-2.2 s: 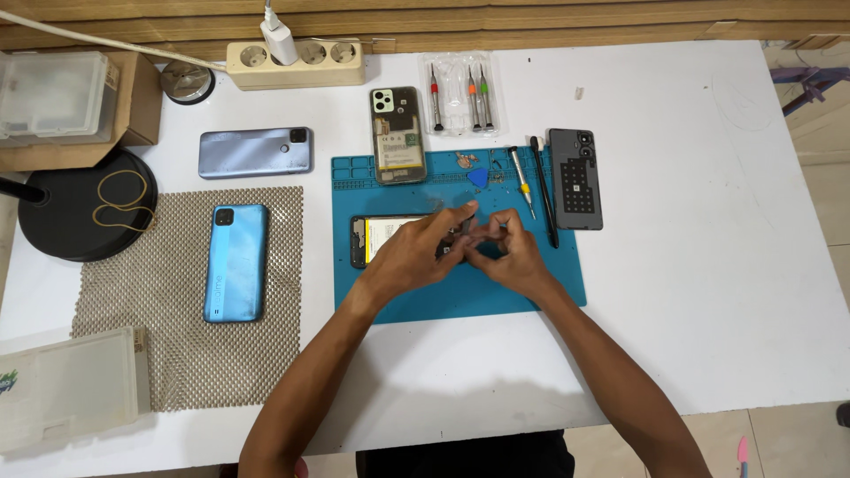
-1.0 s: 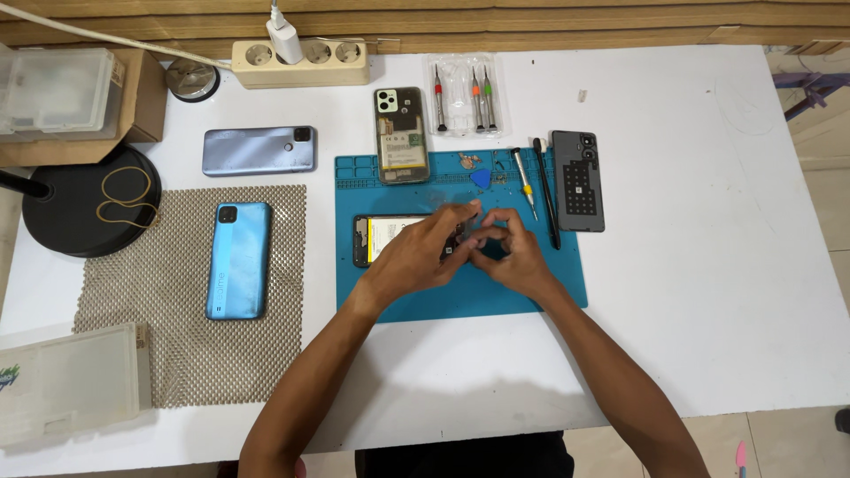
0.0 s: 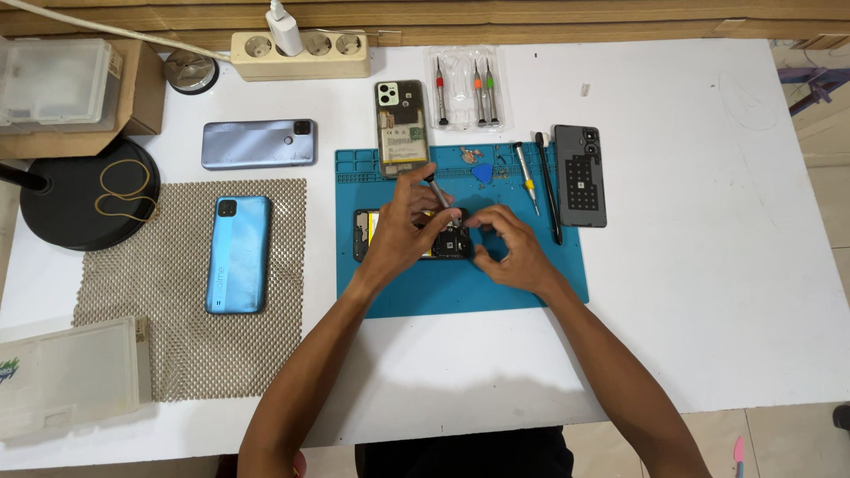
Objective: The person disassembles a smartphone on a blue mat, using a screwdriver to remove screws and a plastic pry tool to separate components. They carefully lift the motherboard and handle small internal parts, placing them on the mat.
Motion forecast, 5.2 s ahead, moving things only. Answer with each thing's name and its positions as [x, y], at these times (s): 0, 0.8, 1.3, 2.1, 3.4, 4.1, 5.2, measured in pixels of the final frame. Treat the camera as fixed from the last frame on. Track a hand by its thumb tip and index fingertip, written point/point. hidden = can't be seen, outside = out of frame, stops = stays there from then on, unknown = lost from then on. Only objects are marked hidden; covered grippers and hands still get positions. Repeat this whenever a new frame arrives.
silver precision screwdriver with black cap: [442, 200] [463, 204] [472, 208] stops
left hand: [455, 215]/[431, 166] [464, 227]/[463, 183] [473, 224]/[480, 190] [483, 226]/[477, 192] [481, 223]/[479, 189] [480, 222]/[480, 186] [474, 231]/[477, 185]
right hand: [481, 249]/[471, 225] [484, 238]/[480, 213] [467, 229]/[491, 203] stops

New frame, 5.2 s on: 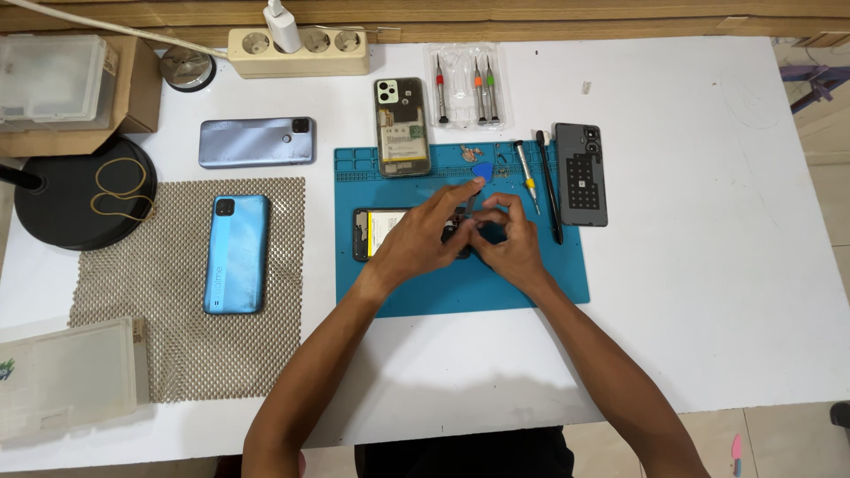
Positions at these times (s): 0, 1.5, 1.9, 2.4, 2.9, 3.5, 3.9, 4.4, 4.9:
silver precision screwdriver with black cap: [470, 204] [446, 188] [449, 191] [447, 187] [427, 181] [445, 206] [438, 200] [431, 206] [428, 204]
left hand: [473, 229]/[477, 184] [457, 206]/[436, 153] [459, 210]/[441, 155] [458, 207]/[435, 151] [440, 199]/[413, 144] [457, 227]/[437, 170] [450, 220]/[427, 166] [443, 225]/[425, 171] [441, 224]/[421, 170]
right hand: [466, 233]/[486, 204] [481, 230]/[476, 204] [471, 234]/[474, 205] [466, 232]/[474, 208] [477, 219]/[480, 204] [482, 237]/[471, 211] [469, 248]/[466, 215] [485, 217]/[491, 197] [477, 227]/[482, 207]

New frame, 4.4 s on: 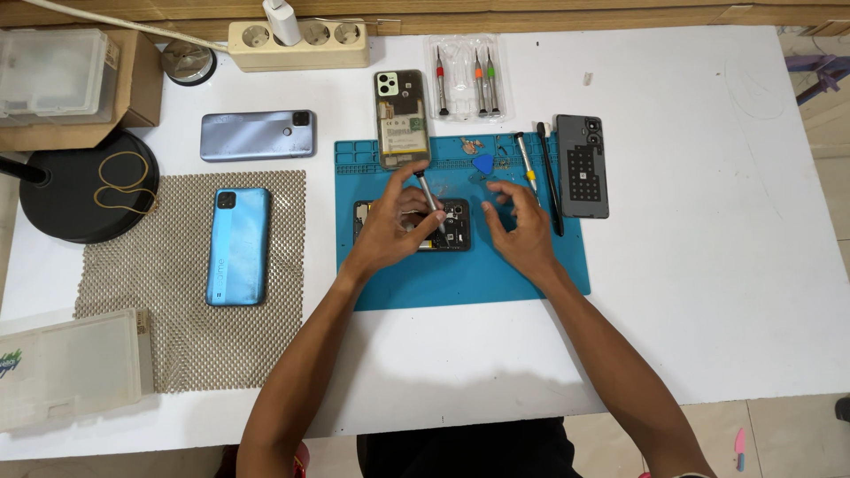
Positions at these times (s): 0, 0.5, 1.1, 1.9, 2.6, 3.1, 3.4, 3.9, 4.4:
silver precision screwdriver with black cap: [430, 198] [427, 196] [420, 190] [398, 175] [404, 177] [435, 183] [428, 182] [427, 181] [409, 163]
left hand: [442, 217]/[424, 163] [439, 216]/[420, 162] [434, 204]/[404, 155] [412, 186]/[378, 148] [419, 189]/[389, 146] [455, 205]/[442, 155] [445, 196]/[435, 153] [445, 200]/[434, 150] [433, 181]/[387, 119]
right hand: [484, 209]/[490, 190] [476, 220]/[481, 199] [453, 235]/[458, 222] [485, 207]/[488, 193] [485, 207]/[488, 195] [486, 208]/[488, 194] [485, 207]/[488, 196] [484, 207]/[488, 194] [472, 215]/[476, 199]

